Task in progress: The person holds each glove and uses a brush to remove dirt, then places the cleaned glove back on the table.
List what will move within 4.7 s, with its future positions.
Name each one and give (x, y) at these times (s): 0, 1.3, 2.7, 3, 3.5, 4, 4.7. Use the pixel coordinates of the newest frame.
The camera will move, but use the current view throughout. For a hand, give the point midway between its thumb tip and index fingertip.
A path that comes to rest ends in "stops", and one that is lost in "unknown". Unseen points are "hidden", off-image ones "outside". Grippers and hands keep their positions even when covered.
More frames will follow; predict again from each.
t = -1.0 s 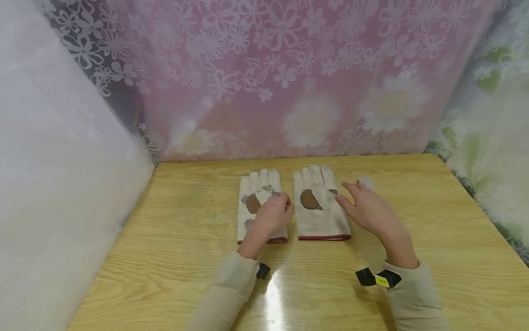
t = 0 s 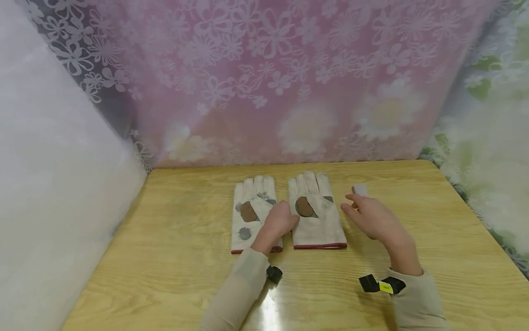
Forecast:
cream work glove with red cuff and brown stain: (316, 211) (312, 214) (300, 196) (290, 189) (284, 185) stops
left hand: (299, 221) (304, 203) (289, 191) (278, 186) (272, 180) stops
right hand: (347, 200) (360, 201) (375, 205) (377, 207) (368, 224) (372, 222) (371, 219)

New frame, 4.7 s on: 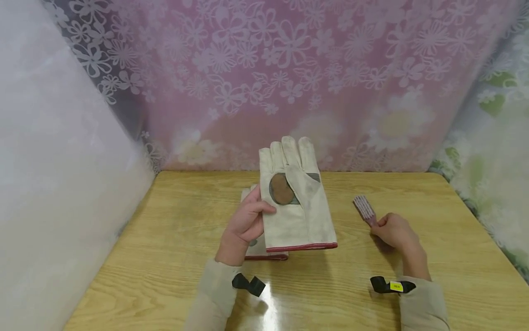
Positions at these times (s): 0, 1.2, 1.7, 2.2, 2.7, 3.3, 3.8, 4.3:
cream work glove with red cuff and brown stain: (295, 195) (297, 200) (300, 195) (302, 192) (303, 196) (307, 200) stops
mauve scrub brush with white bristles: (371, 220) (379, 193) (365, 182) (361, 179) (350, 185) (327, 191) (318, 197) (313, 199)
left hand: (282, 188) (290, 194) (293, 193) (294, 190) (297, 191) (301, 195) stops
right hand: (380, 229) (379, 198) (370, 185) (370, 180) (355, 183) (332, 193) (323, 199) (321, 202)

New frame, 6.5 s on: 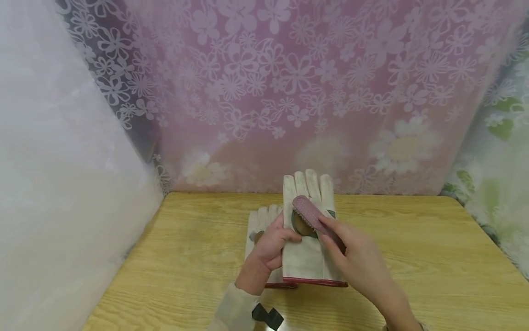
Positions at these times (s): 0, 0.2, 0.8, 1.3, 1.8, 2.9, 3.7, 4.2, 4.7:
cream work glove with red cuff and brown stain: (312, 229) (307, 225) (312, 231) (305, 223) (315, 231) (306, 222) (297, 218) (301, 224) (301, 220)
mauve scrub brush with white bristles: (318, 223) (318, 226) (318, 221) (323, 221) (320, 221) (314, 220) (306, 223) stops
left hand: (307, 219) (301, 214) (307, 219) (298, 213) (310, 219) (302, 213) (295, 209) stops

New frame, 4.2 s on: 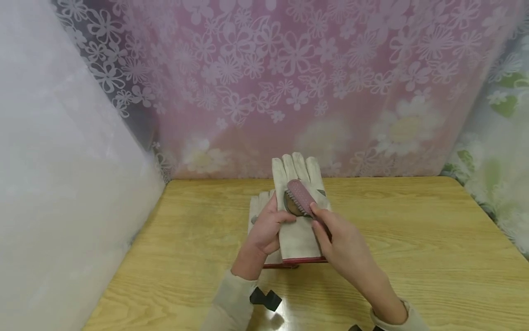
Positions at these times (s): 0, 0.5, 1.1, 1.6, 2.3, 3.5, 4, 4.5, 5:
cream work glove with red cuff and brown stain: (302, 209) (301, 206) (305, 208) (304, 209) (305, 211) (290, 207) (299, 211) (301, 214) (293, 208)
mauve scrub brush with white bristles: (309, 207) (309, 208) (316, 205) (318, 207) (325, 200) (308, 211) (310, 209) (311, 209) (307, 212)
right hand: (317, 215) (317, 216) (325, 211) (326, 214) (330, 209) (318, 218) (319, 216) (321, 217) (318, 220)

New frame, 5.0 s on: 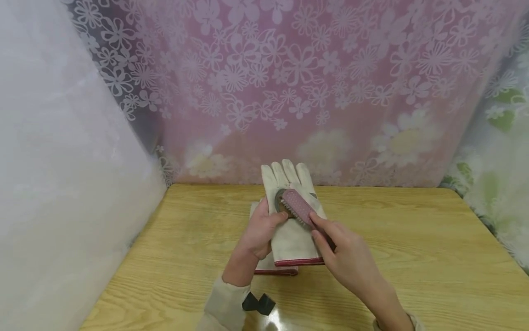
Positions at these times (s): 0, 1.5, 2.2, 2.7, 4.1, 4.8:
cream work glove with red cuff and brown stain: (293, 212) (301, 220) (299, 222) (296, 218) (306, 224) (294, 216)
left hand: (290, 198) (297, 203) (298, 205) (294, 202) (307, 209) (293, 203)

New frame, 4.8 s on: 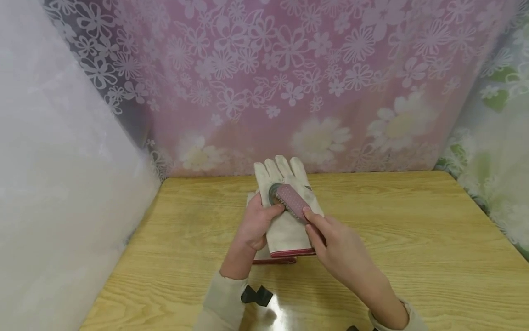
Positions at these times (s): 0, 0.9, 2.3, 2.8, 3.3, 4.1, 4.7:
cream work glove with red cuff and brown stain: (290, 206) (313, 220) (296, 214) (293, 213) (304, 217) (295, 214) (304, 217)
mauve scrub brush with white bristles: (300, 210) (312, 202) (302, 208) (299, 206) (305, 207) (301, 209) (304, 206)
left hand: (288, 193) (312, 209) (299, 203) (298, 202) (307, 205) (294, 199) (302, 202)
right hand: (310, 221) (320, 209) (312, 218) (310, 215) (313, 216) (311, 220) (314, 212)

